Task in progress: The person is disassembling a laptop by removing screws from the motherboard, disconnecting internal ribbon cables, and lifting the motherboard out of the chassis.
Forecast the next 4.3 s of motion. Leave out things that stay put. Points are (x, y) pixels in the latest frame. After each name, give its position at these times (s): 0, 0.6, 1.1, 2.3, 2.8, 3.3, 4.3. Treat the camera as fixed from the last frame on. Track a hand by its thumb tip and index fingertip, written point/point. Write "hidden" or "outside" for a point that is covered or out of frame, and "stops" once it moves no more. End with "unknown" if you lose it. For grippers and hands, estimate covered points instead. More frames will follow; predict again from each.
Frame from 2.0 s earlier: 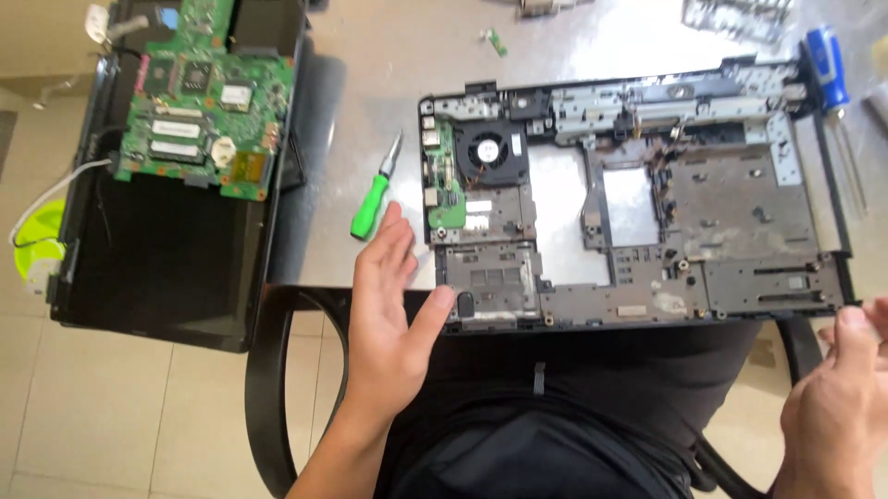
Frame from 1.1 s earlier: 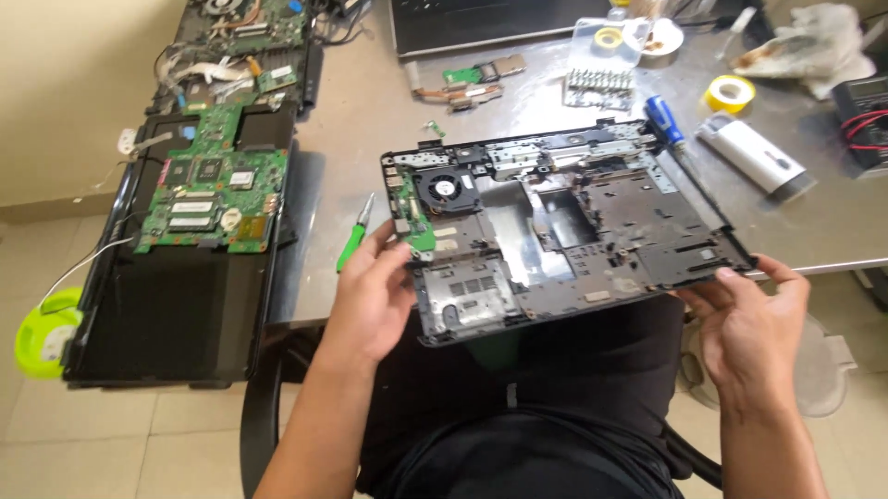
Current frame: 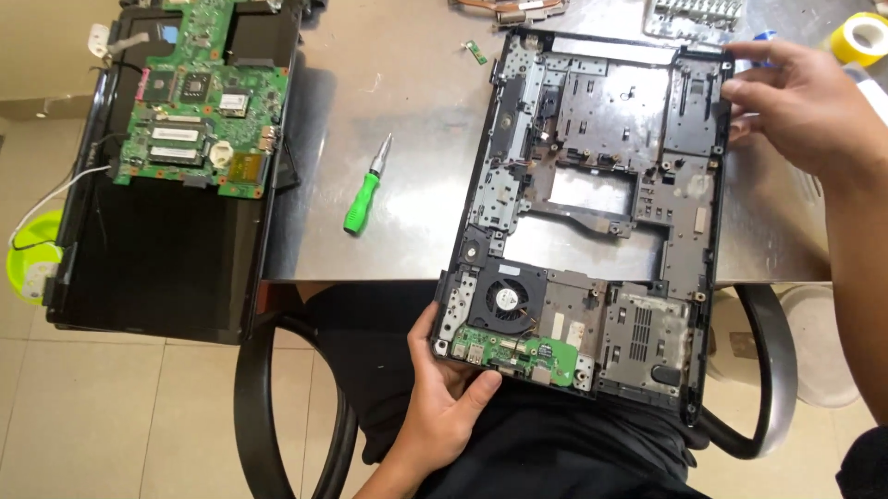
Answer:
empty black laptop bottom case with black fan: (599, 215) (666, 224) (636, 209) (599, 163) (530, 153) stops
left hand: (493, 372)/(441, 305) (500, 393)/(473, 317) (475, 367)/(456, 323) (481, 38)/(440, 54) outside outside outside
right hand: (727, 90)/(725, 52) (793, 125)/(813, 178) (773, 111)/(785, 124) unknown

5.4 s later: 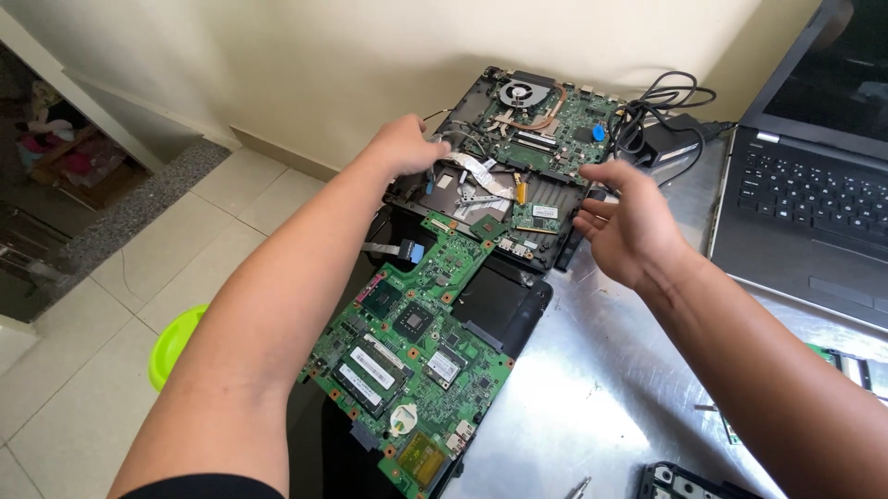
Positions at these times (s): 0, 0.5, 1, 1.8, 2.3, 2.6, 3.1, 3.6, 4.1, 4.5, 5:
laptop chassis with motherboard, silver fan and copper heat pipe: (513, 164) (513, 157) (510, 152) (487, 131) (551, 107) (820, 402) hidden outside outside outside outside
left hand: (450, 143)/(423, 128) (441, 135)/(422, 131) (448, 143)/(424, 131) (414, 104)/(390, 114) outside unknown
right hand: (581, 168)/(583, 168) (569, 166)/(589, 171) (559, 140)/(601, 156) (550, 122)/(570, 132) (706, 152)/(726, 154) unknown

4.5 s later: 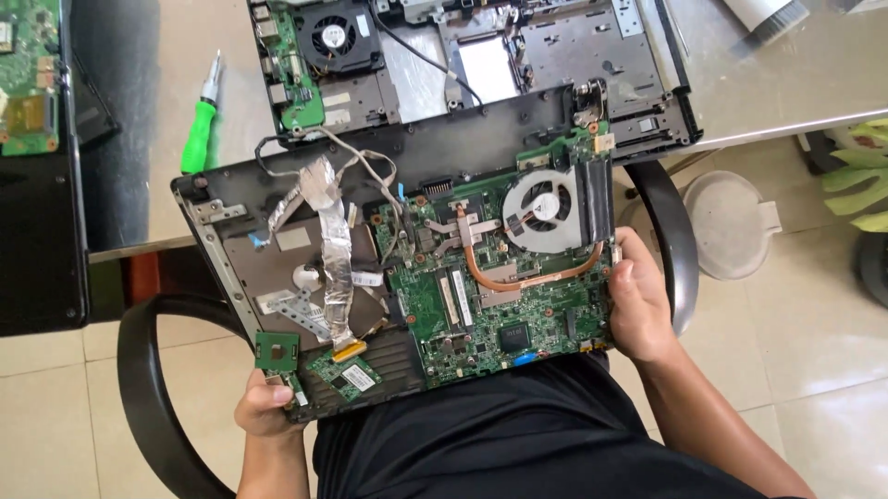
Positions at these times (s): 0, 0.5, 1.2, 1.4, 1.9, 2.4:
laptop chassis with motherboard, silver fan and copper heat pipe: (409, 263) (419, 272) (441, 271) (422, 280) (416, 277) (409, 276)
left hand: (285, 388)/(304, 333) (282, 366)/(278, 313) (298, 353)/(293, 317) (290, 356)/(283, 319) (287, 358)/(282, 316) (282, 358)/(279, 321)
right hand: (623, 265)/(589, 253) (618, 251)/(588, 249) (559, 281)/(569, 205) (578, 278)/(585, 215) (606, 267)/(615, 219) (612, 249)/(605, 220)

